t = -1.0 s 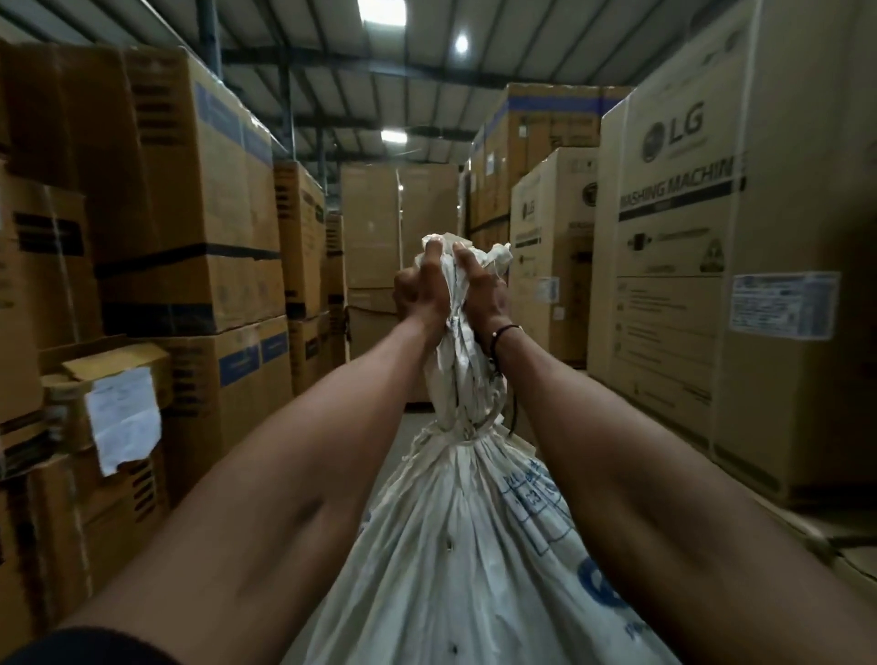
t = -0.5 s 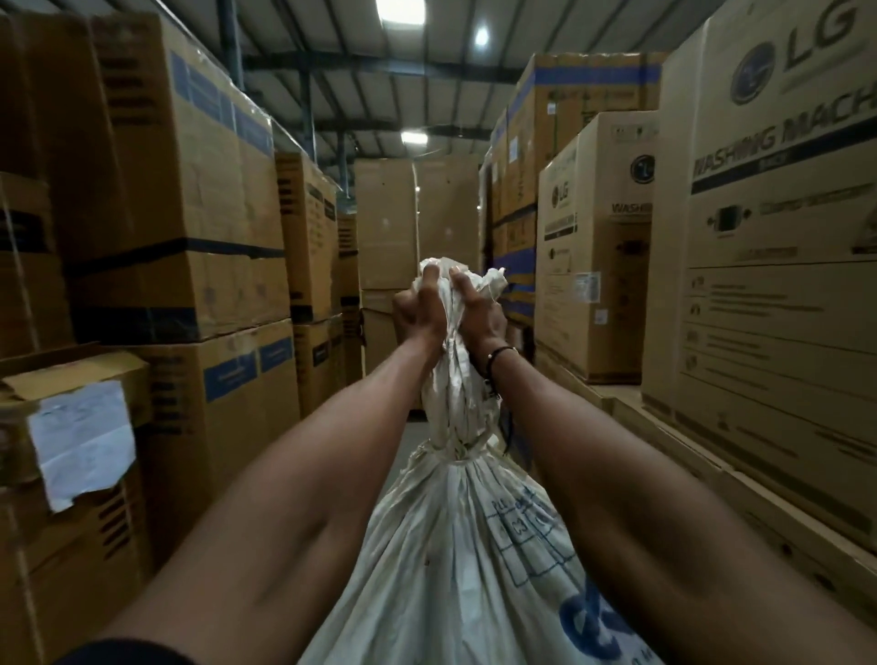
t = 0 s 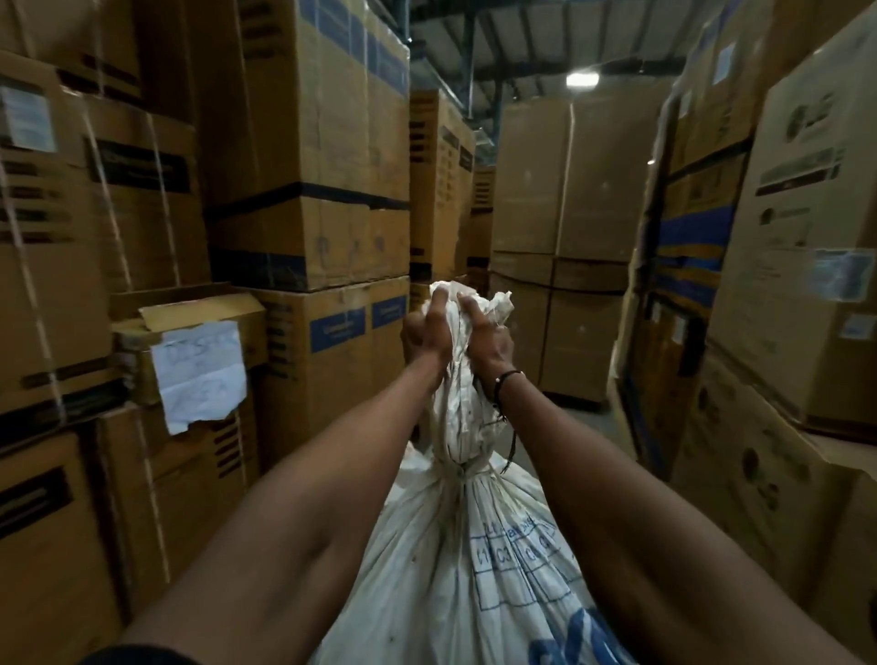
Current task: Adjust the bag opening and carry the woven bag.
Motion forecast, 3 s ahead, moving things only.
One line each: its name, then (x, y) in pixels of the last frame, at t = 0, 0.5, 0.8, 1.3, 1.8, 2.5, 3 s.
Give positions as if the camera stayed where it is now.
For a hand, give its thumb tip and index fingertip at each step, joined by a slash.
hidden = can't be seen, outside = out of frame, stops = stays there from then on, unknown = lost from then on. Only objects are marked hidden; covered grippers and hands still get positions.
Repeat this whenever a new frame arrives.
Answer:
white woven sack with blue print: (463, 528) (428, 483) (402, 474) (354, 463) (298, 464) (269, 487) (273, 509)
left hand: (441, 289)/(450, 314) (400, 353)/(408, 370) (366, 377)/(370, 387) (304, 394)/(305, 404) (258, 419)/(261, 430) (232, 457)/(235, 466) (247, 491)/(249, 489)
right hand: (458, 294)/(456, 328) (410, 357)/(409, 371) (370, 374)/(367, 393) (305, 397)/(302, 412) (261, 421)/(263, 434) (237, 457)/(238, 464) (250, 487)/(252, 501)

